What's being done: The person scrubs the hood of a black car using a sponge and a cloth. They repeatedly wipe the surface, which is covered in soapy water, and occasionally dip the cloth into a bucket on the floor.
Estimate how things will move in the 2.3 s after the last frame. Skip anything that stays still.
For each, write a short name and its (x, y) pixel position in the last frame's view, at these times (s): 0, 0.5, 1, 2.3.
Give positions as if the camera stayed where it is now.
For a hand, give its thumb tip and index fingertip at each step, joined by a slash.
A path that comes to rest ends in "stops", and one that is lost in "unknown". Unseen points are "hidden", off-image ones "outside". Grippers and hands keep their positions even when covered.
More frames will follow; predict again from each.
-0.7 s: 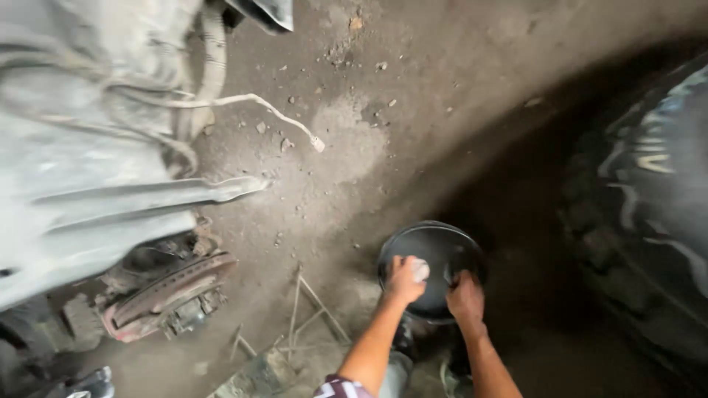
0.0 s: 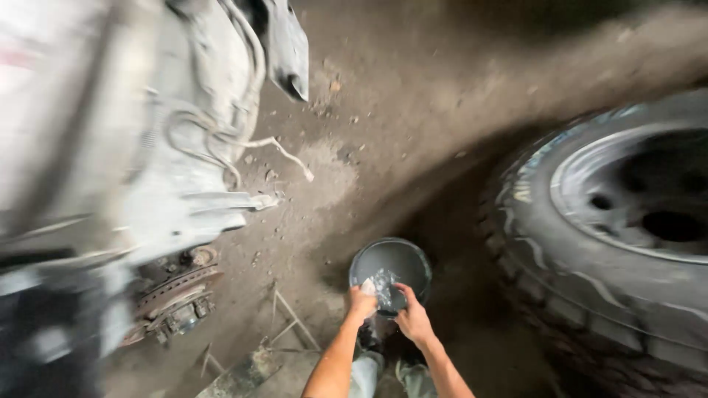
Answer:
off-white cloth: (367, 287) (378, 262) (428, 166) outside
dark gray sponge: (398, 297) (411, 257) (400, 155) outside
left hand: (376, 295)/(370, 287) (396, 271)/(383, 262) (409, 123)/(431, 133) outside
right hand: (400, 309)/(396, 285) (412, 268)/(407, 246) (428, 146)/(415, 143) outside

